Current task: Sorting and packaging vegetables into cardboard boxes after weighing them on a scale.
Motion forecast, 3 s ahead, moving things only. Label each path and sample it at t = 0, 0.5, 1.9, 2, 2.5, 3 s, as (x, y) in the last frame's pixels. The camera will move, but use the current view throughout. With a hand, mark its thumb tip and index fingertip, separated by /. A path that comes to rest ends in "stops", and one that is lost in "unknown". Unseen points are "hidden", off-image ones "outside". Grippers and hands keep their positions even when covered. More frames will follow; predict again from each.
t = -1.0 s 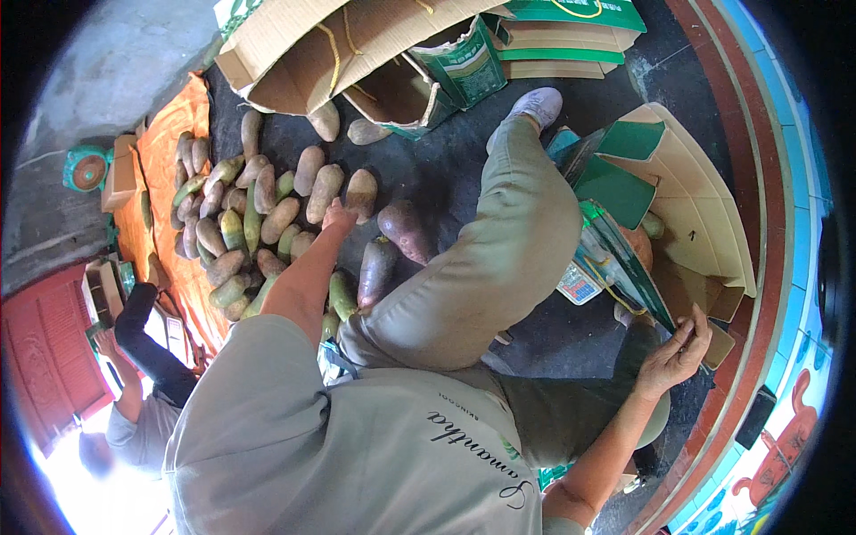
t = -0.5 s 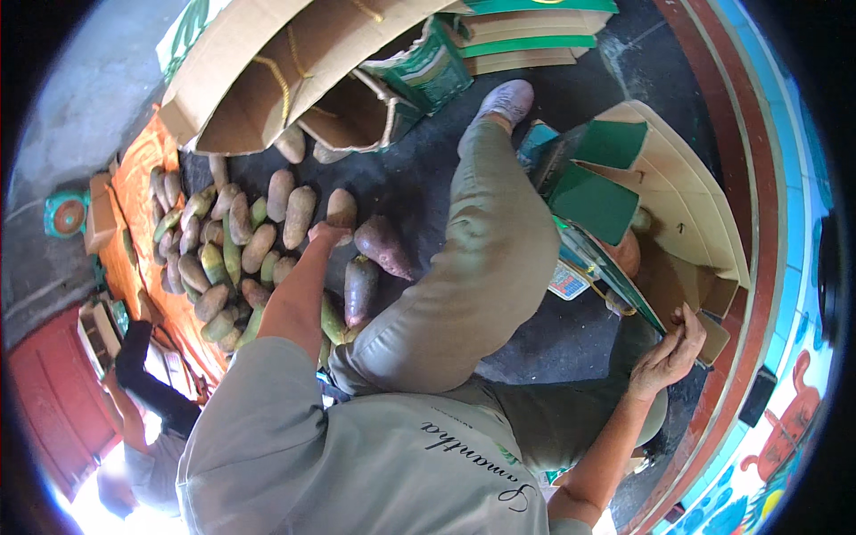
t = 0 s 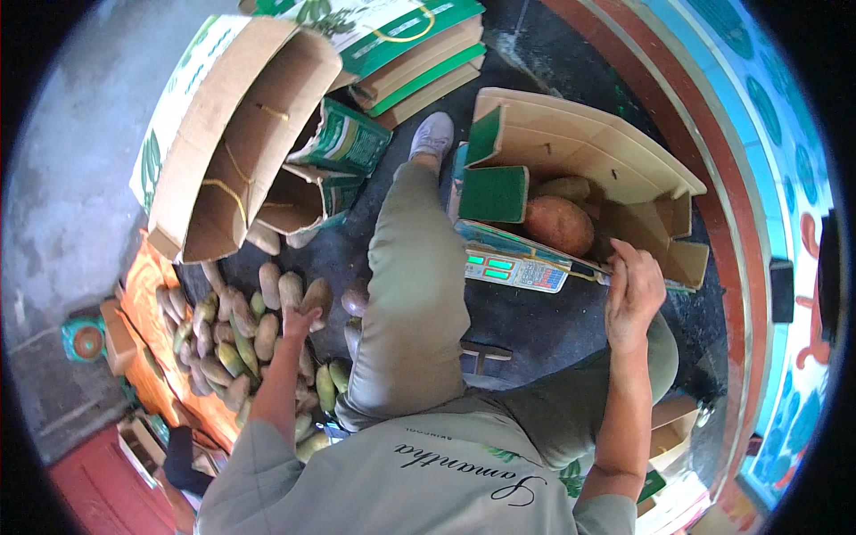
brown oblong vegetable: (316, 302) (298, 221) (542, 178) stops
left hand: (320, 309)/(302, 306) (310, 279)/(271, 248) (328, 290)/(323, 281) (335, 300)/(330, 292) (339, 307)/(334, 303) (325, 278)/(321, 270)
right hand: (618, 259)/(620, 243) (592, 266)/(604, 270) (603, 254)/(612, 256) (606, 253)/(614, 255) (612, 248)/(617, 251) (624, 252)/(629, 258)

